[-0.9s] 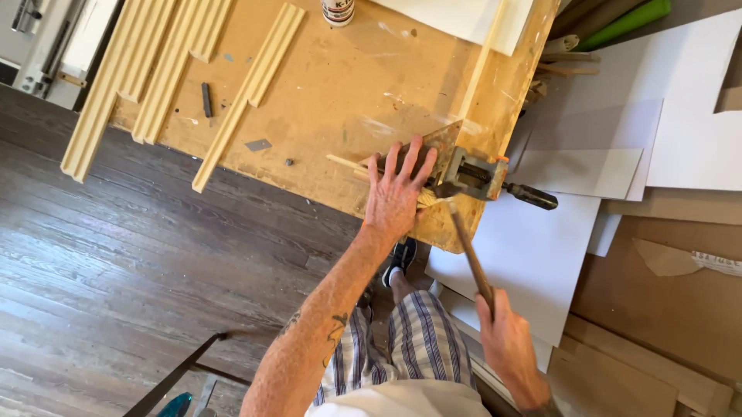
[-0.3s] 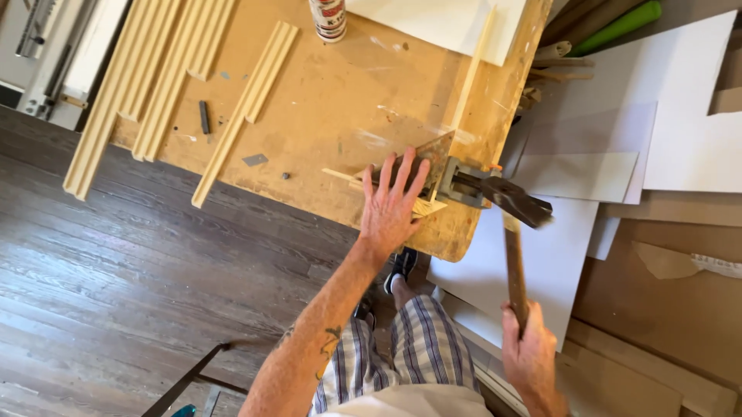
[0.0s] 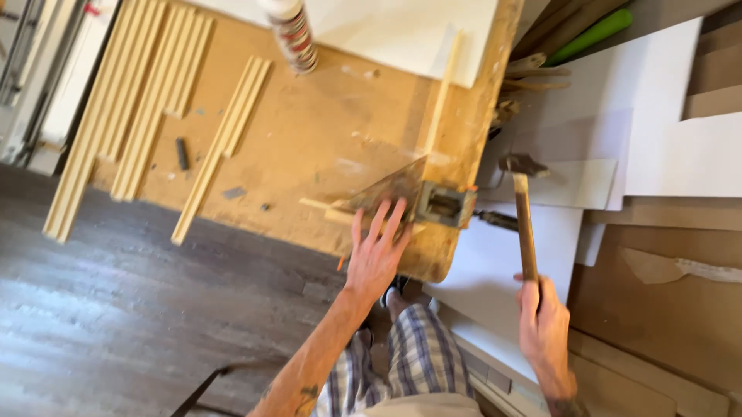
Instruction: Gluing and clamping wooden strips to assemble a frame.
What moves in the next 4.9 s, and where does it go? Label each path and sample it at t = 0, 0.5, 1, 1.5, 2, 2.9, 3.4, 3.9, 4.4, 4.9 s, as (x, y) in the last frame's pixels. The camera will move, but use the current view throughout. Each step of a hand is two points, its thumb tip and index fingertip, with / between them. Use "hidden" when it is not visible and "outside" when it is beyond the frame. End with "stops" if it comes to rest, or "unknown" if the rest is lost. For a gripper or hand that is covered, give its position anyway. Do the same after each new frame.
hammer with wooden handle: (525, 229) (502, 29) (507, 58) stops
paint-stained triangular plate: (397, 188) (397, 188) (397, 188) (397, 188) (397, 188) (397, 188) (397, 188) (408, 184) (361, 154) (350, 161)
black clamp screw handle: (500, 220) (500, 220) (499, 222) (489, 222) (503, 222) (505, 218) (510, 214) (512, 205) (522, 183) (522, 183)
black clamp screw handle: hidden hidden (356, 297) (353, 310) (356, 313) (350, 325) (353, 326) stops
left hand: (389, 241)/(406, 225) (412, 243)/(413, 240) (372, 300)/(358, 312) (365, 319)/(358, 334) (385, 320)/(362, 310) (339, 319)/(362, 326) (343, 320)/(369, 327) (405, 218)/(394, 168) (370, 186)/(355, 155) (388, 238)/(388, 220)
right hand: (533, 284)/(515, 281) (508, 65)/(520, 57) (497, 240)/(495, 236) (477, 233)/(492, 236) (490, 222)/(500, 213) (501, 235)/(515, 219) (510, 233)/(512, 216) (507, 225)/(506, 218) (502, 188)/(498, 177) (432, 155)/(424, 158)

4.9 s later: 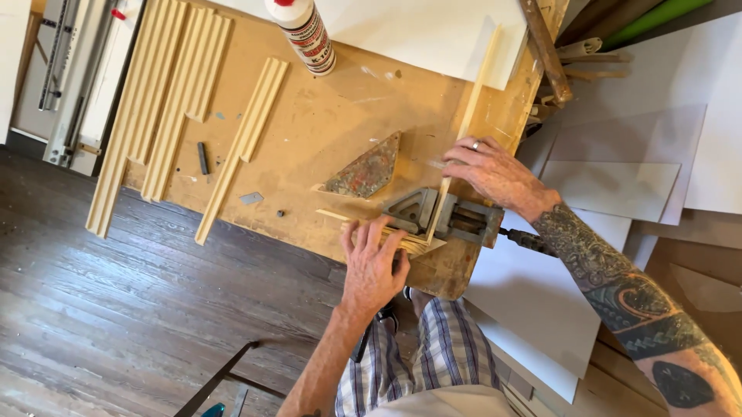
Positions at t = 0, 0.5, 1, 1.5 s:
left hand: (405, 253)/(405, 235) (384, 248)/(394, 237) (366, 245)/(377, 232) (394, 241)/(382, 208)
right hand: (457, 168)/(448, 169) (474, 232)/(468, 212) (482, 210)/(473, 188) (455, 173)/(441, 167)

